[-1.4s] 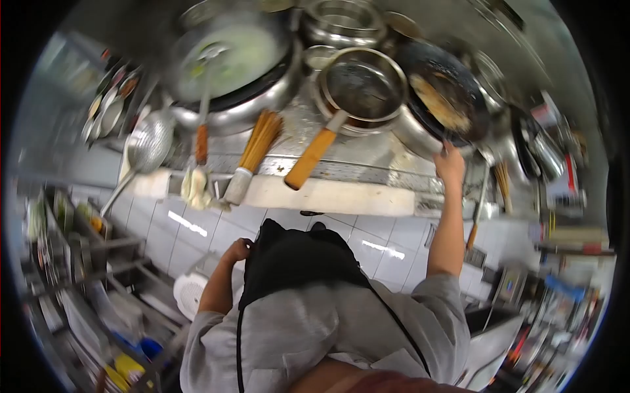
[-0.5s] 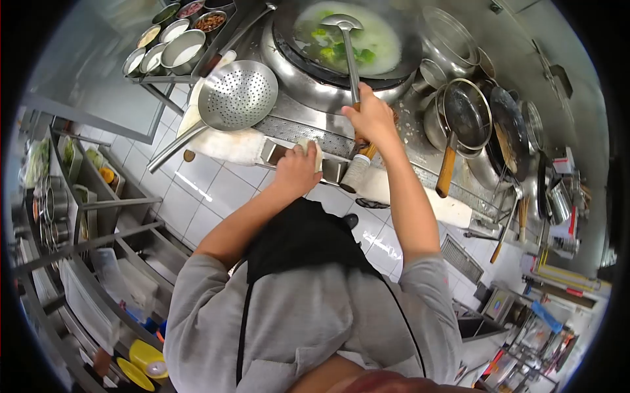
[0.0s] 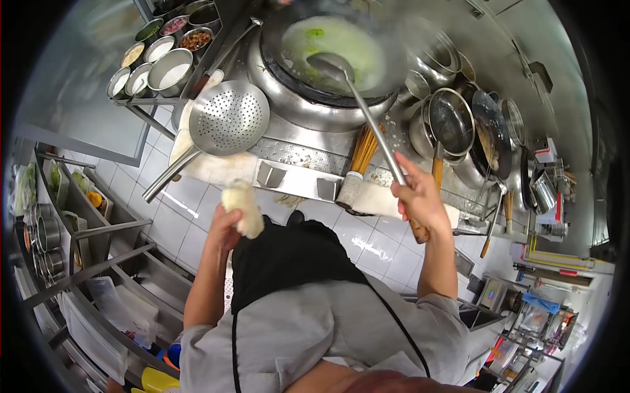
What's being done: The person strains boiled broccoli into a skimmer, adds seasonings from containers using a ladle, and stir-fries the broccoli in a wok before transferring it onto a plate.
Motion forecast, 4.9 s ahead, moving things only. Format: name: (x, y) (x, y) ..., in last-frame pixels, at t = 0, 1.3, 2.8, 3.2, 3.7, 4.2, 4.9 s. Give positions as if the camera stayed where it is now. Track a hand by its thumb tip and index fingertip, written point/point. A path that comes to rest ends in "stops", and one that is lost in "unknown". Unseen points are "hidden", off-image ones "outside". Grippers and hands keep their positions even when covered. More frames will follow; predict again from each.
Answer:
long steel ladle with wooden handle: (372, 128) (357, 105) (380, 190) stops
small cream cloth: (242, 208) (200, 174) (282, 170) (294, 156) (295, 150) (296, 169) (305, 180)
left hand: (242, 212)/(246, 191) (191, 174)/(193, 157) (273, 156)/(282, 143) (228, 124)/(239, 127) (276, 158)/(289, 159) (280, 157)/(298, 157) (302, 166)/(311, 161)
right hand: (396, 185)/(398, 154) (345, 150)/(362, 128) (285, 163)/(293, 150) (361, 158)/(355, 155) (279, 171)/(285, 155) (345, 174)/(346, 166) (344, 170)/(313, 180)

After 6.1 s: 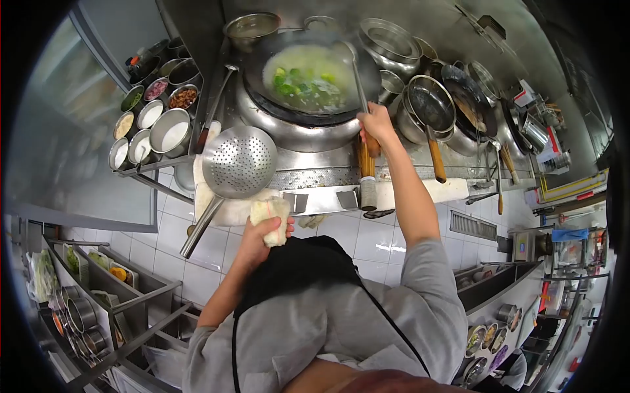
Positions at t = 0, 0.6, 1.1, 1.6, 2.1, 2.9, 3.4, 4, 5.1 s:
long steel ladle with wooden handle: (359, 90) (326, 108) (323, 128) (357, 86) (339, 112) (399, 178) (404, 189) (408, 203) (396, 160)
small cream cloth: (271, 218) (247, 218) (238, 208) (230, 229) (245, 233) (271, 217) (313, 215) (335, 219) (286, 213)
left hand: (277, 219)/(281, 204) (256, 217)/(257, 204) (247, 212)/(249, 197) (240, 227)/(237, 213) (256, 237)/(255, 227) (284, 218)/(283, 212) (320, 212)/(325, 210) (344, 218)/(337, 224) (295, 209)/(294, 204)
right hand: (360, 115)/(360, 115) (353, 138)/(350, 116) (356, 172)/(356, 149) (360, 113)/(361, 108) (340, 120)/(342, 124) (387, 215)/(400, 198) (370, 219)/(385, 206) (377, 245)/(368, 242) (376, 221)/(379, 215)

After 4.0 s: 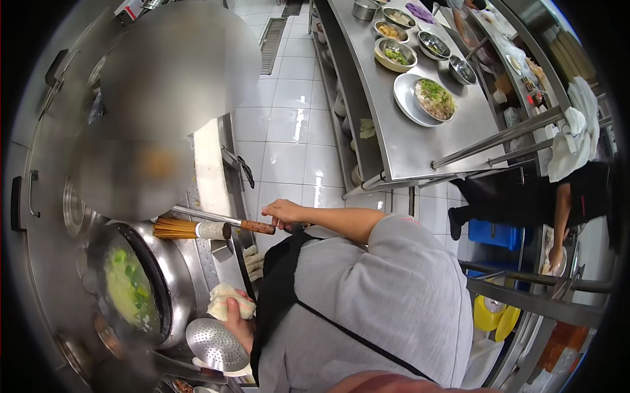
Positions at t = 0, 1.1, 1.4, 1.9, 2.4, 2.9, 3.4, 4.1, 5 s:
long steel ladle with wooden handle: (202, 214) (165, 230) (129, 268) (137, 296) (149, 281) (137, 289) (138, 297) (147, 263) (132, 250)
small cream cloth: (230, 303) (239, 333) (244, 340) (258, 364) (160, 309) (160, 311) (159, 309) (159, 309) (189, 316)
large black wok: (130, 285) (130, 285) (130, 285) (130, 285) (126, 304) (125, 303) (125, 304) (126, 305) (146, 312)
left hand: (226, 299)/(237, 294) (232, 331)/(230, 323) (237, 335)/(236, 330) (246, 363)/(246, 354) (148, 314)/(152, 302) (150, 318)/(153, 306) (147, 313)/(150, 303) (151, 311)/(152, 307) (179, 316)/(180, 313)
right hand: (265, 210)/(265, 215) (230, 238)/(224, 233) (159, 260)/(144, 254) (158, 286)/(143, 275) (197, 267)/(174, 260) (160, 269)/(145, 265) (173, 280)/(153, 271) (203, 257)/(176, 244) (191, 253)/(166, 235)

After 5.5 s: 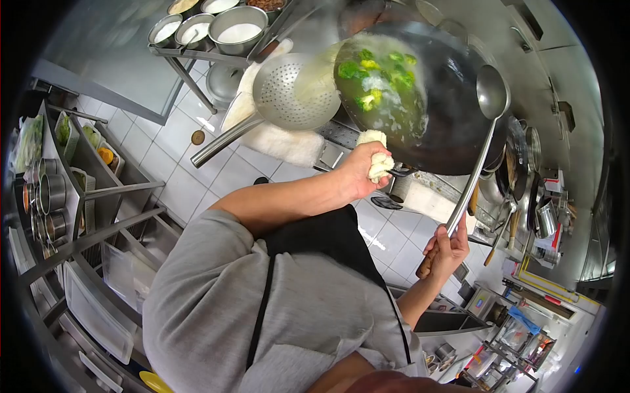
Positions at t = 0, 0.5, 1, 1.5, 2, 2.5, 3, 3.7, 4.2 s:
long steel ladle with wooden handle: (476, 172) (473, 172) (469, 170) (457, 151) (424, 143) (349, 136) (342, 171) (426, 131) (483, 128)
small cream cloth: (376, 156) (368, 158) (365, 160) (356, 157) (344, 155) (329, 153) (320, 157) (378, 115) (386, 84)
large black wok: (421, 98) (421, 101) (417, 95) (419, 96) (420, 97) (421, 99) (420, 101) (420, 70) (409, 51)
left hand: (388, 152)/(386, 154) (379, 156)/(378, 153) (374, 157)/(373, 152) (365, 155)/(364, 150) (351, 154)/(356, 149) (334, 149)/(343, 152) (327, 152)/(337, 155) (389, 111)/(387, 113) (393, 79)/(393, 81)
right hand: (442, 226)/(460, 210) (442, 224)/(459, 208) (438, 225)/(456, 208) (424, 220)/(443, 200) (396, 201)/(420, 176) (335, 202)/(356, 170) (329, 229)/(349, 192) (375, 207)/(409, 184) (460, 168)/(470, 151)

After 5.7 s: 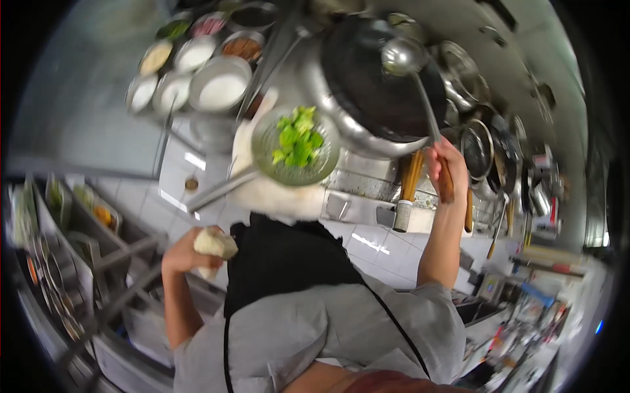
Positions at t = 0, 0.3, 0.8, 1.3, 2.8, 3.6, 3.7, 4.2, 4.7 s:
long steel ladle with wooden handle: (429, 113) (418, 127) (422, 128) (413, 121) (285, 63) (335, 121) (335, 131) (318, 138) (280, 150)
small cream cloth: (214, 247) (228, 278) (268, 293) (234, 266) (158, 165) (196, 124) (202, 120) (179, 140) (161, 165)
white round perforated stool: hidden (253, 310) (259, 312) (222, 286) (170, 254) stops
steel rack of seasoning containers: (205, 54) (205, 54) (205, 54) (205, 54) (205, 54) (210, 65) (207, 55) (189, 68) (171, 87)
left hand: (220, 265)/(224, 243) (230, 273)/(232, 270) (269, 289)/(267, 292) (232, 261)/(220, 269) (157, 155)/(164, 152) (189, 110)/(189, 115) (194, 111)/(193, 116) (176, 134)/(173, 139) (157, 158)/(158, 160)
right hand: (438, 144)/(430, 134) (416, 168)/(422, 152) (421, 155)/(425, 148) (412, 157)/(420, 143) (296, 129)/(306, 97) (323, 205)/(343, 179) (323, 212)/(344, 185) (316, 218)/(335, 188) (291, 227)/(308, 192)

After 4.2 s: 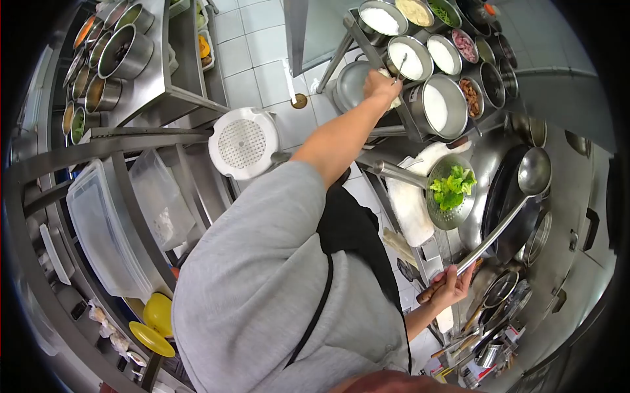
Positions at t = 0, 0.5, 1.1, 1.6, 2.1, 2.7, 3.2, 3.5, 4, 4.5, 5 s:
long steel ladle with wooden handle: (497, 231) (487, 219) (483, 217) (499, 189) (523, 90) (509, 53) (525, 62) (541, 124) (512, 264) (499, 283) (493, 270)
small cream cloth: (390, 90) (364, 91) (345, 103) (338, 116) (328, 122) (315, 131) (261, 140) (227, 116) (391, 161) (451, 216) (378, 133)
steel rack of seasoning containers: (448, 59) (435, 57) (423, 61) (413, 70) (414, 71) (421, 70) stops
left hand: (396, 85)/(384, 82) (373, 85)/(362, 83) (355, 95)/(341, 94) (343, 107)/(338, 104) (340, 110)/(341, 104) (333, 125)/(323, 112) (269, 140)/(272, 116) (212, 115)/(251, 79) (380, 178)/(422, 137) (462, 229)/(465, 182) (384, 112)/(392, 107)
right hand: (454, 266)/(473, 258) (444, 261)/(467, 249) (443, 260)/(465, 247) (448, 249)/(469, 234) (510, 111)/(511, 100) (501, 61)/(501, 65) (529, 76)/(526, 77) (544, 144)/(536, 135) (492, 302)/(497, 283) (479, 295)/(485, 286) (457, 294)/(466, 285)

